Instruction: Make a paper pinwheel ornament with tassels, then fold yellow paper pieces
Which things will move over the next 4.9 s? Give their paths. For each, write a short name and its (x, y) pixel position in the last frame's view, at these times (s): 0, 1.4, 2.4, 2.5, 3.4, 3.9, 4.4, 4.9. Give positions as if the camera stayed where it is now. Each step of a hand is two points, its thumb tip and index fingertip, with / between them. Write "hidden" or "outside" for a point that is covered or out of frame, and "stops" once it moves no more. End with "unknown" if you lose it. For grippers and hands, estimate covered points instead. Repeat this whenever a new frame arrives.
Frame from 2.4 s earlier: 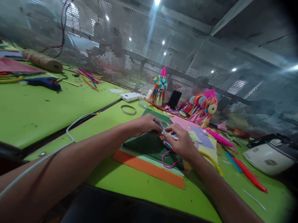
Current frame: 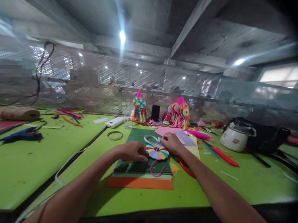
white tape roll: (151, 139) (151, 140) (152, 136) (154, 133) (150, 127) (147, 132) stops
scissors with red and yellow handles: (181, 162) (181, 162) (181, 162) (181, 162) (180, 160) (179, 158) (183, 160) (196, 159)
left hand: (145, 162)/(141, 157) (141, 137)/(137, 143) (141, 143)/(140, 147) (140, 145)/(140, 148) (142, 149)/(142, 151) (149, 157)/(146, 157) (143, 153)/(142, 155) (135, 151)/(138, 154)
right hand: (161, 140)/(163, 143) (157, 139)/(156, 143) (152, 141)/(153, 143) (153, 137)/(155, 139) (149, 131)/(150, 133) (166, 145)/(166, 146) (175, 152)/(175, 153) (189, 153)/(184, 148)

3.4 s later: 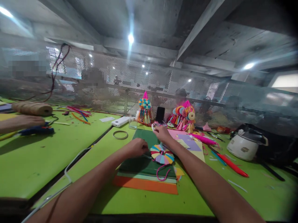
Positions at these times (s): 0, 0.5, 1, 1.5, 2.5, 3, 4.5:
white tape roll: (155, 128) (152, 134) stops
scissors with red and yellow handles: (186, 165) (185, 163) (188, 165) (201, 165) (206, 163) stops
yellow fringed paper: (183, 144) (183, 144) (183, 144) (183, 144) (183, 144) hidden (157, 157)
pink string: (161, 174) (161, 174) (161, 174) (161, 174) (153, 167) hidden (135, 169)
left hand: (147, 150)/(146, 152) (153, 159)/(151, 158) (147, 154)/(146, 156) (140, 151)/(142, 154) (148, 151)/(151, 154) unknown
right hand: (154, 132)/(155, 135) (171, 148)/(171, 149) (179, 155)/(180, 157) (195, 158)/(189, 153) (162, 177)/(161, 179) (164, 152)/(162, 155) (158, 145)/(157, 147)

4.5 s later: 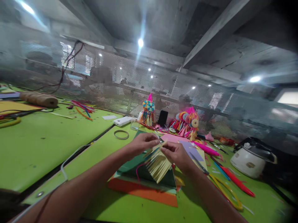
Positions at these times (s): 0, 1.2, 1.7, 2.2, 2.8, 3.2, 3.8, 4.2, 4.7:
yellow fringed paper: (158, 162) (152, 167) (150, 168) (151, 167) (149, 161) (146, 156) (141, 143) (137, 146) (133, 142)
pink string: (138, 170) (138, 170) (138, 170) (138, 170) (138, 170) (138, 170) (138, 170) (138, 170) (125, 160)
white tape backing strip: hidden hidden hidden hidden (158, 159) (171, 216) hidden hidden hidden
left hand: (159, 143)/(159, 143) (161, 155)/(159, 157) (161, 156)/(158, 158) (160, 154)/(157, 156) (155, 148)/(152, 150) (150, 144)/(149, 146) (145, 132)/(143, 133) (143, 135)/(142, 136) (139, 131)/(137, 132)
right hand: (161, 149)/(159, 151) (162, 157)/(160, 155) (162, 158)/(162, 159) (162, 156)/(161, 156) (163, 157)/(162, 159) (159, 196)/(161, 199) (163, 203)/(163, 209) (151, 152)/(150, 156) (139, 164)/(138, 167)

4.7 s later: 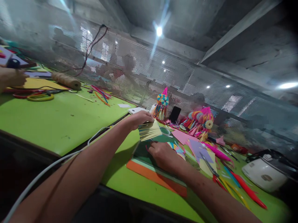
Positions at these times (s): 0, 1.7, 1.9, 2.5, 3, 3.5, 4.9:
yellow fringed paper: (150, 131) (158, 151) (157, 153) (152, 157) (151, 157) (150, 157) (150, 154)
pink string: (148, 146) (164, 147) (164, 149) (168, 150) (157, 151) (156, 152) (153, 150)
left hand: (156, 121)/(154, 123) (164, 150)/(161, 149) (163, 149)/(161, 149) (161, 149)/(160, 149) (159, 148)/(159, 148) (159, 149)/(159, 148) (159, 145)/(158, 146)
right hand: (153, 152)/(151, 155) (155, 157)/(149, 158) (153, 160)/(147, 161) (158, 163)/(151, 159) (165, 155)/(161, 155) (163, 155)/(162, 158) (162, 149)/(160, 152)

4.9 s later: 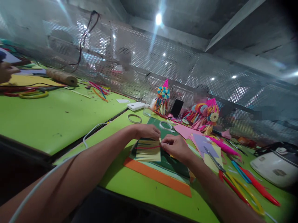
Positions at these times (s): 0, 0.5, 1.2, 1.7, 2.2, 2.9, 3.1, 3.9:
left hand: (159, 141)/(158, 142) (156, 148)/(158, 145) (159, 148)/(157, 147) (157, 147)/(159, 147) (158, 147)/(157, 146) (154, 147)/(157, 151) unknown
right hand: (162, 144)/(161, 148) (162, 146)/(162, 149) (163, 148)/(162, 151) (166, 145)/(163, 148) (164, 147)/(161, 150) (164, 149)/(162, 152) (165, 149)/(161, 151) (162, 167)/(156, 166)

